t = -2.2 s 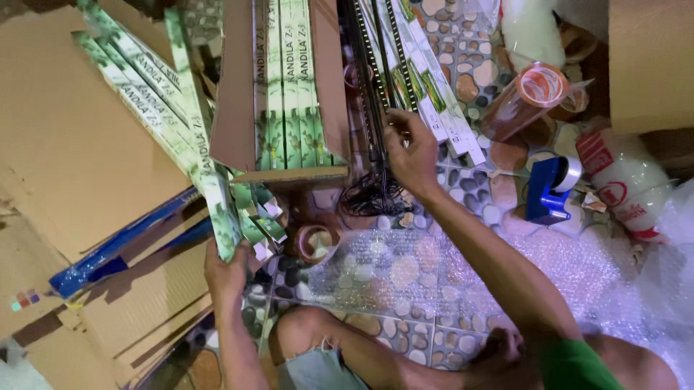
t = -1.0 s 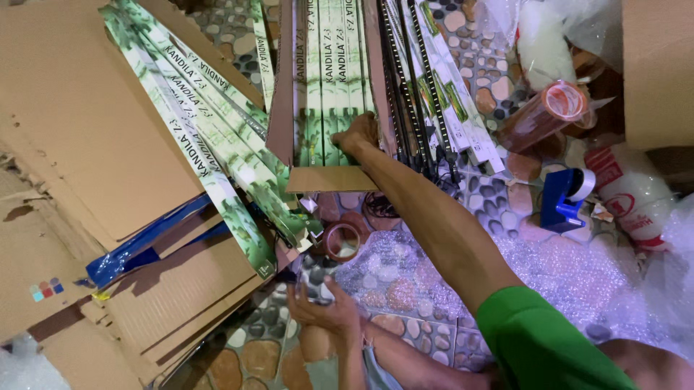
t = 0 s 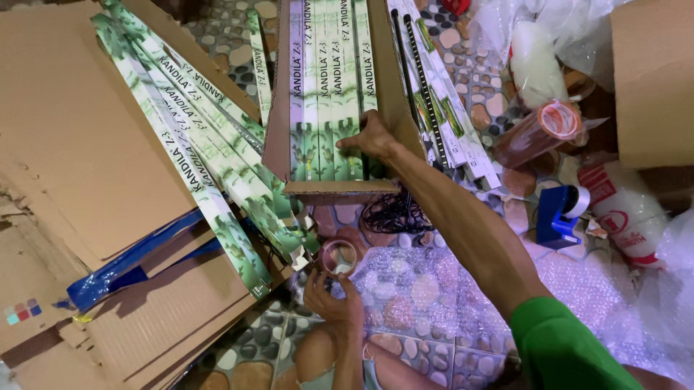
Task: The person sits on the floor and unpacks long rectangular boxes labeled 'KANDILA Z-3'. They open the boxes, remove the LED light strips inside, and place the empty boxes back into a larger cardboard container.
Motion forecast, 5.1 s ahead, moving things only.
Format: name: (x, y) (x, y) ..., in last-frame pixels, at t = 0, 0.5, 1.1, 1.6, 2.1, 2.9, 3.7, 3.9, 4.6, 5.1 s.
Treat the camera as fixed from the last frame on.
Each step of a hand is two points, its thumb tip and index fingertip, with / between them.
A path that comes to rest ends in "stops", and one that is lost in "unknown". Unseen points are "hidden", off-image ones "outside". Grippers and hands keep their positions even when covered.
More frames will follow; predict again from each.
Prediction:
large open cardboard carton: (336, 103) (343, 81) (350, 91) (354, 89) (522, 319) stops
bunch of long green-white KANDILA boxes: (312, 70) (312, 67) (311, 71) (313, 70) (310, 56) (336, 279) (378, 346) (377, 332) stops
long green-white KANDILA box: (350, 70) (352, 66) (354, 69) (354, 68) (355, 55) (393, 279) (461, 376) outside outside outside
long green-white KANDILA box: (367, 70) (370, 65) (369, 67) (369, 66) (373, 54) (412, 276) (461, 351) (441, 361) outside outside
long green-white KANDILA box: (337, 70) (338, 67) (339, 70) (341, 69) (338, 56) (369, 274) (404, 337) (402, 332) (395, 311) (395, 311)
left hand: (336, 278)/(326, 277) (342, 124)/(296, 125) (332, 122)/(290, 135) (329, 135)/(305, 136) (301, 93)/(286, 121) outside outside/(408, 379) (457, 378)/(429, 338) outside outside
right hand: (336, 146)/(358, 121) (330, 124)/(360, 118) (334, 141)/(375, 119) (334, 121)/(370, 107) (359, 93)/(365, 112) outside/(434, 354) outside outside (587, 343)/(601, 321) outside

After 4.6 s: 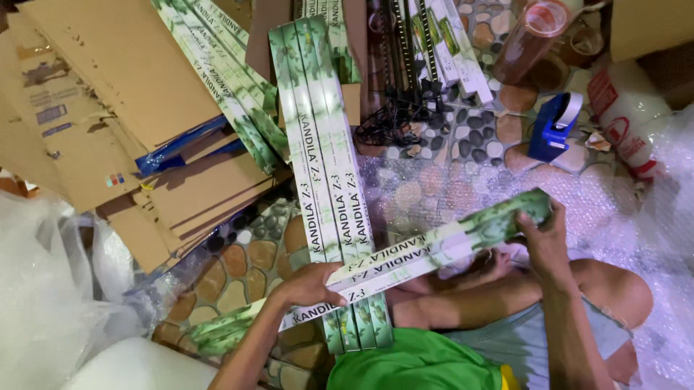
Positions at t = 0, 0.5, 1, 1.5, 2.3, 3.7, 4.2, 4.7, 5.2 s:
long green-white KANDILA box: (374, 263) (344, 278) (400, 266) (370, 251) (320, 214) (292, 201) (288, 202) (294, 208) (280, 213)
long green-white KANDILA box: (380, 280) (387, 310) (374, 324) stops
left hand: (349, 312)/(350, 282) (354, 298)/(356, 278) (361, 297)/(368, 275) (348, 271)/(342, 254) (307, 238)/(316, 209) (271, 187)/(278, 201) (277, 189)/(282, 205) (256, 195)/(263, 193) (263, 199)/(271, 207)
right hand: (528, 215)/(550, 200) (551, 295)/(555, 287) (604, 243)/(610, 227) (555, 237)/(558, 233) (535, 282)/(530, 266) (445, 278)/(441, 251) (451, 281)/(437, 264) (431, 291)/(440, 283) (433, 290)/(430, 276)

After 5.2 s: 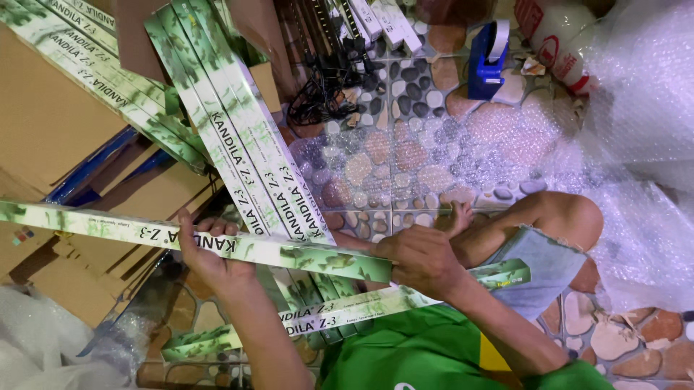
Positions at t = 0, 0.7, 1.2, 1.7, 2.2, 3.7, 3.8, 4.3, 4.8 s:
long green-white KANDILA box: (190, 238) (191, 238) (187, 236) (123, 235) (135, 227) (109, 113) stops
long green-white KANDILA box: (280, 171) (280, 171) (280, 171) (280, 171) (280, 171) (280, 171) (280, 171) (308, 158) (174, 198)
black LED light bar with cord: hidden hidden hidden (327, 222) (361, 215) hidden (329, 8) hidden hidden
left hand: (181, 219)/(194, 225) (166, 221)/(177, 224) (162, 218)/(183, 229) (121, 215)/(125, 223) (130, 212)/(135, 226) (222, 198)/(204, 192) (241, 212)/(223, 206) (268, 222)/(239, 218) (186, 193)/(185, 178)
right hand: (385, 270)/(380, 255) (385, 273)/(386, 272) (393, 261)/(396, 259) (650, 237)/(632, 241) (602, 181)/(613, 166) unknown

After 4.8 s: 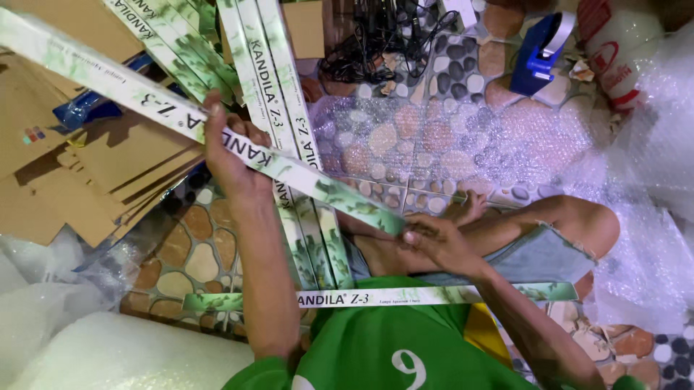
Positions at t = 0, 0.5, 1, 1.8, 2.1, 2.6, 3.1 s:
long green-white KANDILA box: (201, 125) (220, 164) (218, 184) (221, 177) (230, 177) (219, 179) (226, 185)
left hand: (222, 119)/(221, 104) (210, 158)/(218, 138) (201, 175)/(211, 177) (215, 179)/(214, 157) (214, 174)/(221, 170) (207, 180)/(196, 152) (203, 179)/(194, 151)
right hand: (404, 246)/(393, 226) (416, 240)/(418, 214) (415, 235)/(410, 217) (418, 250)/(414, 229) (430, 242)/(422, 225) (428, 250)/(435, 242) (424, 252)/(427, 228)

